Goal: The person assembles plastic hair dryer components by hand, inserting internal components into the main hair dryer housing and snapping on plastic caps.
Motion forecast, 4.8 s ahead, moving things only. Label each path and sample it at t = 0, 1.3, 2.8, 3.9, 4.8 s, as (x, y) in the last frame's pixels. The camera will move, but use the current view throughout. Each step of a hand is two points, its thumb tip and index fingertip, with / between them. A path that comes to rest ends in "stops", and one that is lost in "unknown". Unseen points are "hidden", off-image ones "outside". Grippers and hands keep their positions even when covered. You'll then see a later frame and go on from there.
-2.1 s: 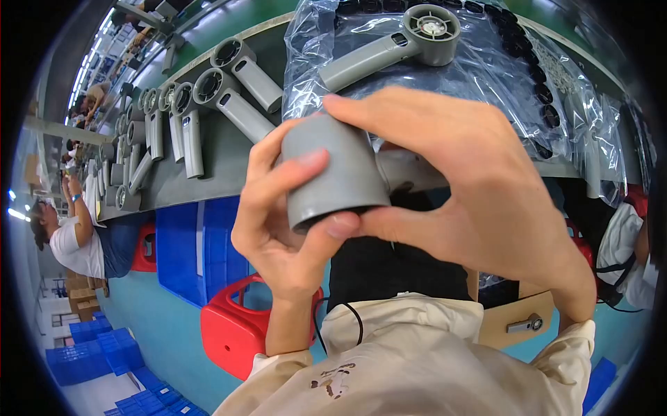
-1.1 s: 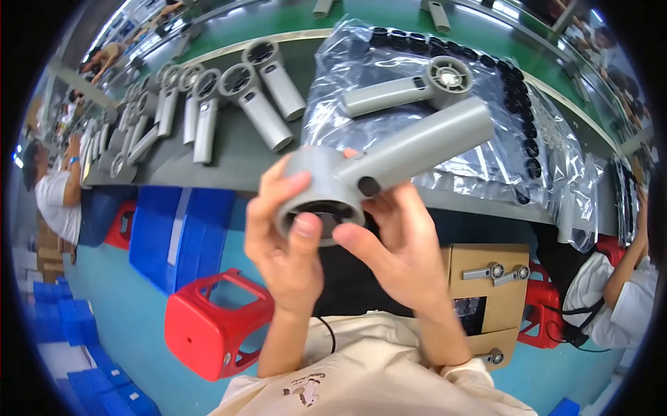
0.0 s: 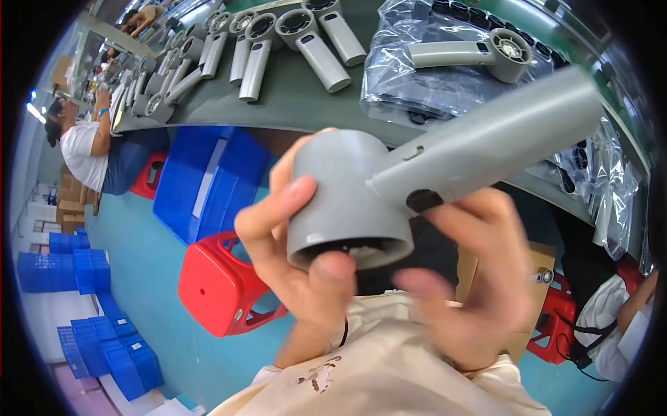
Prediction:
gray plastic dryer housing: (401, 182) outside outside hidden hidden
gray plastic dryer housing: hidden hidden outside hidden (541, 113)
left hand: (315, 273)/(253, 174) (314, 181)/(318, 144) outside outside (530, 51)/(527, 64)
right hand: (421, 296)/(454, 208) (359, 83)/(341, 27) outside outside (589, 123)/(590, 120)

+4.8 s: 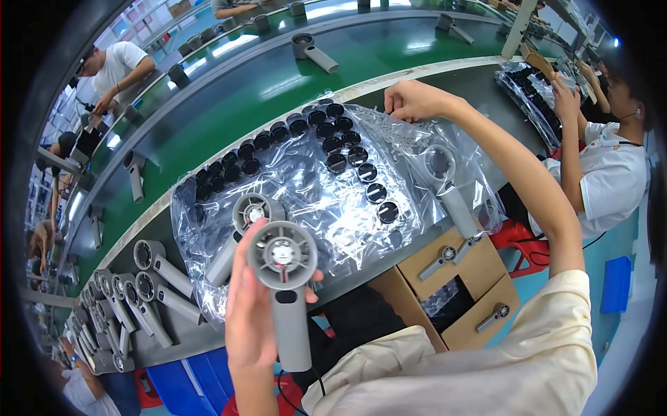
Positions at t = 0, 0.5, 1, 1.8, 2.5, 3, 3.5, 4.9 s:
gray plastic dryer housing: (287, 283) (292, 299) (298, 302) (225, 347) (239, 328) (285, 293) (298, 276) (256, 330)
round black plastic cap: (388, 212) (388, 212) (388, 212) hidden hidden (380, 211) (421, 192) (276, 311)
left hand: (237, 263)/(262, 224) (249, 277)/(270, 243) (250, 289)/(267, 252) (205, 363)/(205, 312) (225, 333)/(217, 297) (241, 288)/(247, 250) (261, 267)/(266, 235) (208, 338)/(215, 291)
right hand: (393, 119)/(393, 112) (390, 126)/(390, 120) (402, 100)/(401, 98) (271, 344)/(236, 342) (273, 316)/(248, 299) (379, 223)/(396, 202) (431, 199)/(424, 180) (310, 327)/(288, 288)

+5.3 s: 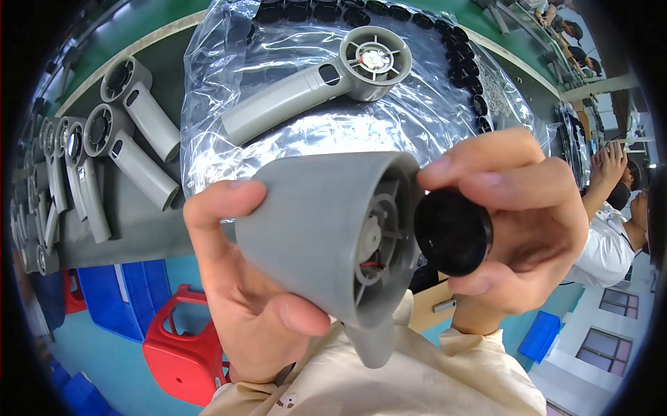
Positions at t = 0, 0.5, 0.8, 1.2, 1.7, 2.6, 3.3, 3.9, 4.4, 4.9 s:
gray plastic dryer housing: (333, 239) (323, 232) (322, 224) (316, 208) (312, 220) (357, 185) (324, 192) (320, 171) (336, 237) (301, 192)
round black plastic cap: (453, 231) (425, 245) (420, 232) (389, 213) (363, 224) (375, 194) (330, 236) (331, 212) (395, 300) (364, 211)
left hand: (301, 323)/(233, 175) (320, 321)/(218, 170) (331, 393)/(215, 184) (318, 372)/(219, 172) (299, 284)/(219, 179) (275, 236)/(245, 129) (315, 266)/(237, 158) (345, 236)/(283, 135) (379, 353)/(214, 175) (354, 203)/(277, 133)
right hand: (442, 310)/(475, 189) (431, 310)/(435, 196) (421, 305)/(429, 187) (392, 272)/(393, 173) (369, 254)/(360, 177) (411, 210)/(381, 104) (337, 281)/(356, 137) (315, 236)/(344, 121) (446, 369)/(461, 151) (382, 221)/(373, 140)

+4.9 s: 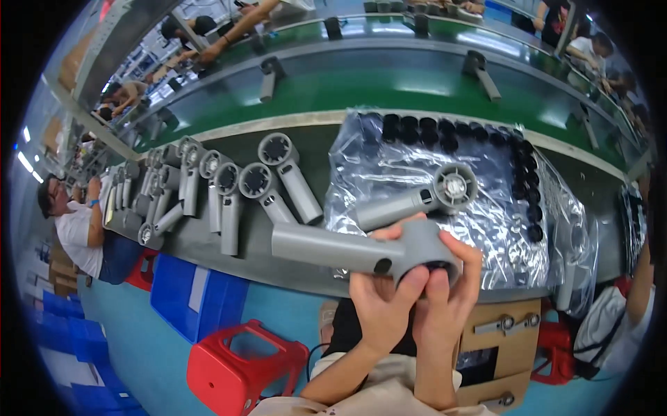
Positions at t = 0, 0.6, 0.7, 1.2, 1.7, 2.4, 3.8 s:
gray plastic dryer housing: (396, 255) (446, 284) (417, 271) (402, 278) (373, 278) (373, 281) (211, 215)
round black plastic cap: (429, 272) (418, 308) (415, 316) (399, 314) (367, 303) hidden hidden
left hand: (424, 266)/(388, 219) (442, 343)/(428, 268) (407, 335)/(382, 261) (397, 336)/(388, 253) (363, 314)/(322, 247) (389, 330)/(372, 268) (250, 297)/(276, 280)
right hand: (436, 276)/(443, 231) (439, 369)/(480, 238) (411, 354)/(463, 241) (390, 333)/(437, 237) (379, 315)/(392, 236) (382, 325)/(395, 234) (280, 290)/(273, 268)

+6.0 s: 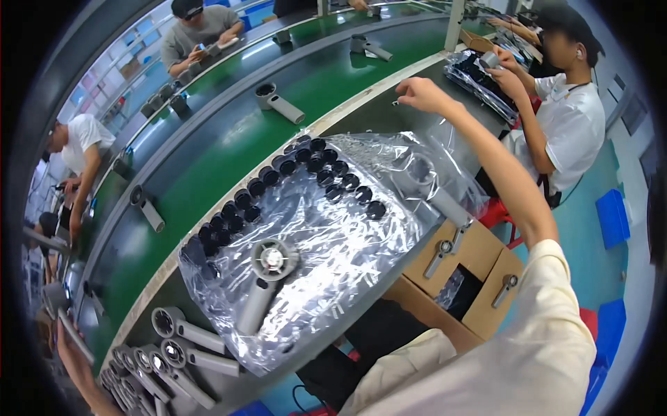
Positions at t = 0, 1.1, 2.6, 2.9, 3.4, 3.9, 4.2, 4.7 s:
gray plastic dryer housing: (63, 314) (345, 394) (308, 313) (336, 318) (336, 286) (335, 293) (336, 308) (350, 301)
round black plastic cap: (375, 210) (375, 210) (375, 210) (375, 210) (367, 201) (372, 205) (376, 201) (400, 245)
left hand: (58, 356)/(60, 344) (363, 411)/(308, 395) (344, 343)/(282, 329) (346, 340)/(306, 330) (329, 311)/(297, 291) (328, 314)/(298, 291) (336, 327)/(290, 295) (368, 324)/(322, 275)
right hand: (387, 99)/(387, 92) (354, 127)/(345, 125) (327, 314)/(311, 313) (368, 250)/(372, 234) (372, 206)/(375, 192) (369, 210)/(378, 190) (382, 198)/(373, 190) (405, 266)/(392, 221)

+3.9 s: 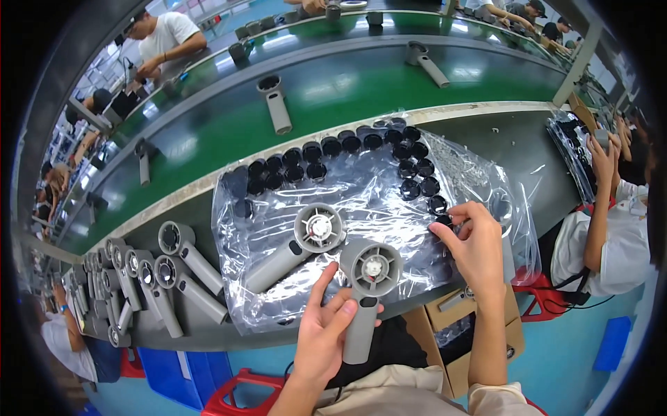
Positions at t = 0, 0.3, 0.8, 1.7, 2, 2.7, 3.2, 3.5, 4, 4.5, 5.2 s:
gray plastic dryer housing: (368, 288) (362, 303) (385, 306) (387, 312) (385, 314) (386, 310) (390, 303) (407, 290) (393, 289) (389, 299) (395, 299)
round black plastic cap: (445, 222) (455, 221) (464, 279) (439, 304) (439, 306) (425, 310) (406, 288) (420, 303) (398, 304) (397, 326) (407, 331)
left hand: (351, 305)/(333, 267) (354, 323)/(324, 268) (394, 339)/(369, 266) (424, 381)/(334, 259) (423, 372)/(337, 260) (427, 360)/(334, 259) (407, 340)/(353, 251) (396, 338)/(350, 265) (394, 319)/(358, 270) (387, 334)/(337, 290) (408, 346)/(381, 295)
right hand: (440, 226)/(458, 211) (460, 220)/(455, 208) (459, 300)/(469, 249) (450, 338)/(449, 279) (449, 340)/(449, 283) (424, 336)/(428, 285) (423, 309)/(437, 239) (418, 327)/(412, 249) (396, 325)/(411, 257) (392, 342)/(405, 263) (396, 339)/(411, 261)

